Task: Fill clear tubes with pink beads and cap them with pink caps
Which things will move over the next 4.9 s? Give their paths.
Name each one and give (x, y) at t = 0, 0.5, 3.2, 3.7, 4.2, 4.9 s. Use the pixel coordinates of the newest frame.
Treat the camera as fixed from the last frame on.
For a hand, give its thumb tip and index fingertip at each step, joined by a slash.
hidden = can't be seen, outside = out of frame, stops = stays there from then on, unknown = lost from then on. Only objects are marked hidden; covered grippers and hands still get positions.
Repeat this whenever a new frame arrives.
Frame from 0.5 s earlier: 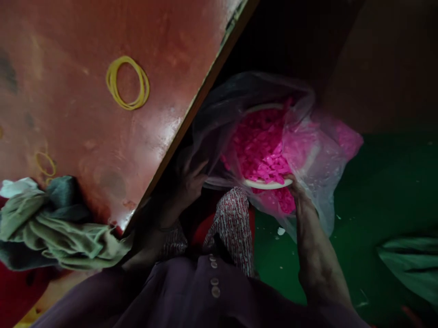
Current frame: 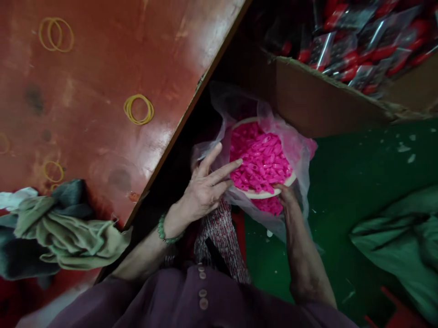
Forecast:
cream plastic basin: (261, 159) (251, 162) (86, 49) (0, 92) stops
clear plastic bag of pink caps: (264, 159) (255, 164) hidden hidden (248, 169) (262, 169)
left hand: (222, 184)/(231, 186) (200, 185)/(206, 187) unknown

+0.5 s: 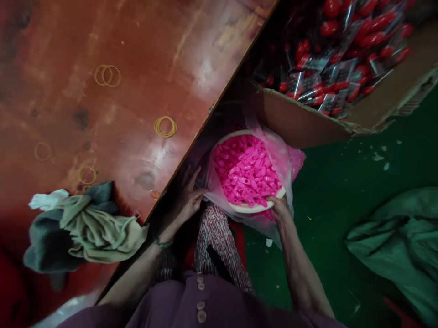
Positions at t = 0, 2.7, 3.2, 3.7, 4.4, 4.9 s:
cream plastic basin: (248, 171) (130, 86) (44, 112) stops
clear plastic bag of pink caps: (252, 171) hidden hidden (245, 177) (258, 176) (265, 179)
right hand: (265, 198)/(267, 189) (188, 97)/(175, 71) (201, 134)/(204, 130) (262, 148)/(258, 147) (249, 201)/(246, 208) unknown

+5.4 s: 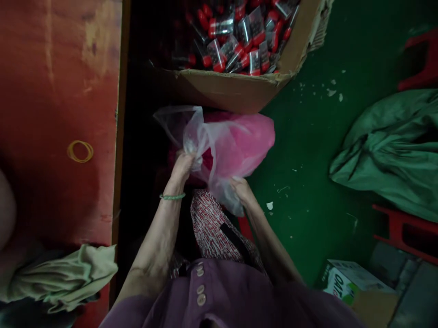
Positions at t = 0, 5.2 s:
clear plastic bag of pink caps: (222, 151) (191, 243)
left hand: (199, 154)/(198, 152) outside

